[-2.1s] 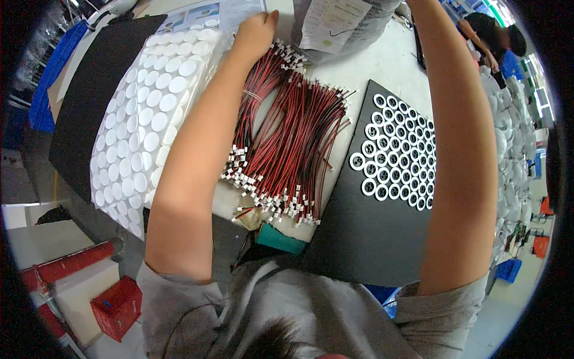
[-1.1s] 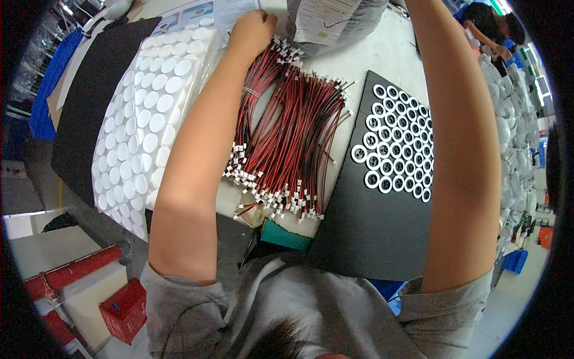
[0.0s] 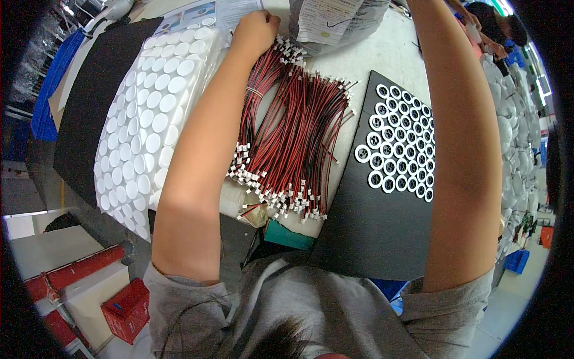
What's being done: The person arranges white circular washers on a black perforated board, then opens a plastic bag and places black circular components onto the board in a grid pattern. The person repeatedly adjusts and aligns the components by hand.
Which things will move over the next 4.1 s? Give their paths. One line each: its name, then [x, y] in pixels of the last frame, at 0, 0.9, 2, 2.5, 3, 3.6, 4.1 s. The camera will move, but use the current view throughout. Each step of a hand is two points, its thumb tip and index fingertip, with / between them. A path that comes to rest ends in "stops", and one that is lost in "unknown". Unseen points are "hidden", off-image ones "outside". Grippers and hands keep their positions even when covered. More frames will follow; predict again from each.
grey plastic bag of parts: [338, 22] [338, 8] [406, 33] [394, 19] [359, 7] outside outside
left hand: [276, 17]/[269, 19] [270, 16]/[264, 14] [414, 43]/[411, 4] [401, 9]/outside outside outside outside
right hand: outside outside [432, 35]/[425, 21] [411, 22]/[411, 10] outside [355, 18]/outside [329, 9]/outside

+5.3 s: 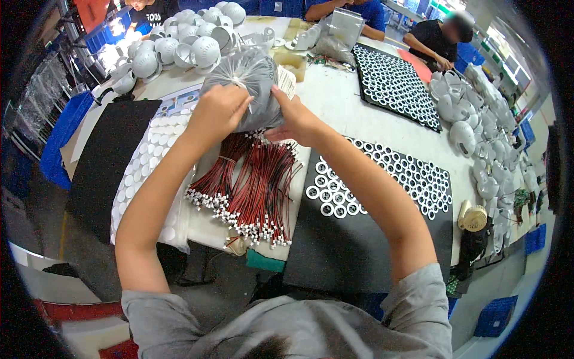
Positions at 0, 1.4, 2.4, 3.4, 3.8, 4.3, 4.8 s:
grey plastic bag of parts: [245, 90] [257, 84] [251, 84] [243, 88] [244, 85] [246, 88] [251, 89]
left hand: [249, 100]/[240, 100] [287, 118]/[289, 113] [281, 98]/[281, 98] [282, 76]/[279, 68] [275, 80]/[275, 78] [273, 96]/[271, 93] [284, 82]/[282, 82]
right hand: [270, 85]/[277, 95] [300, 101]/[303, 90] [297, 78]/[302, 75] [297, 71]/[301, 69] [294, 66]/[298, 66] [296, 73]/[298, 71] [294, 72]/[297, 73]

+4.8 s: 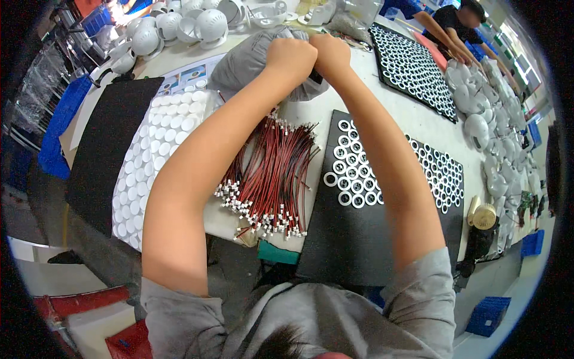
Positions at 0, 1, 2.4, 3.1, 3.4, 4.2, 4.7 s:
left hand: [300, 58]/[297, 58] [294, 86]/[295, 77] [298, 89]/[297, 79] [297, 89]/[294, 81] [299, 86]/[290, 77] [320, 82]/[294, 64] [306, 75]/[298, 65]
right hand: [310, 47]/[313, 49] [326, 73]/[325, 72] [306, 98]/[308, 86] [305, 89]/[310, 94] [306, 82]/[309, 91] [295, 63]/[323, 78] [316, 64]/[315, 74]

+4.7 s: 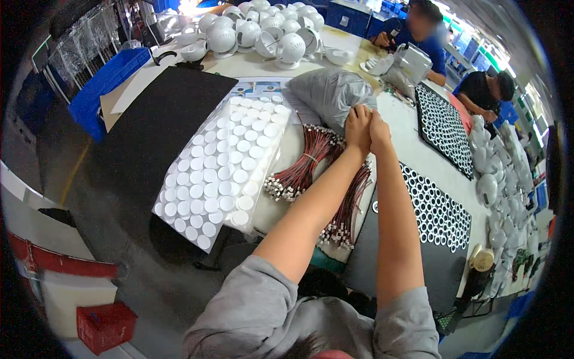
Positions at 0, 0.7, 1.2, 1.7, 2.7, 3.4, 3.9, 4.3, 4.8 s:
grey plastic bag of parts: [330, 97] [332, 97] [330, 97] [329, 97] [326, 98] [318, 100] [323, 100] [322, 99] [325, 96]
left hand: [366, 118]/[361, 108] [365, 120]/[362, 113] [375, 118]/[363, 115] [369, 119]/[363, 116] [373, 119]/[368, 120] [368, 118]/[364, 118] [375, 118]/[370, 120] [373, 118]/[369, 119] [381, 108]/[376, 114]
right hand: [374, 111]/[368, 118] [373, 120]/[367, 125] [374, 117]/[363, 119] [370, 117]/[361, 124] [376, 120]/[362, 120] [369, 117]/[364, 122] [375, 117]/[365, 117] [376, 117]/[365, 117] [384, 107]/[373, 107]

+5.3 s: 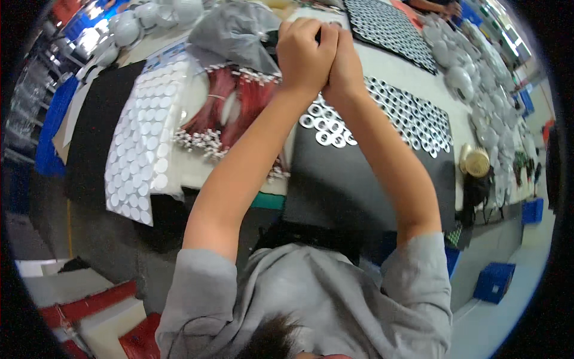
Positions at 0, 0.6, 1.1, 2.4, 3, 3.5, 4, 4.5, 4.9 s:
handful of black plastic discs: [319, 39] [389, 155] [392, 181] stops
black plastic disc: hidden hidden hidden hidden hidden hidden hidden [421, 188] [432, 193]
left hand: [328, 26]/[322, 32] [383, 151]/[379, 149] [386, 170]/[384, 148] [343, 220]/[355, 195] [321, 209]/[332, 196] [326, 184]/[331, 175] [349, 167]/[361, 151] [327, 176]/[344, 159] [331, 168]/[342, 158]
right hand: [333, 30]/[314, 30] [385, 147]/[374, 145] [395, 170]/[398, 160] [381, 208]/[387, 194] [380, 200]/[383, 192] [418, 204]/[421, 199] [403, 185]/[401, 171] [416, 188]/[420, 178] [430, 195]/[434, 189]

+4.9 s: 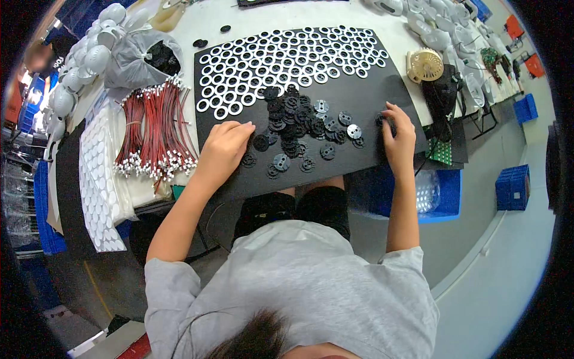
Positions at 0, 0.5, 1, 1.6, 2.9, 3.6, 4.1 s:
left hand: [247, 138]/[252, 125] [254, 156]/[255, 134] [257, 159]/[260, 149] [263, 166]/[262, 144] [258, 145]/[259, 135] [273, 154]/[285, 143] [283, 155]/[288, 137]
right hand: [383, 123]/[384, 114] [344, 146]/[344, 136] [335, 165]/[333, 152] [326, 156]/[322, 142] [282, 162]/[282, 151] [374, 122]/[376, 112] [353, 134]/[356, 128]

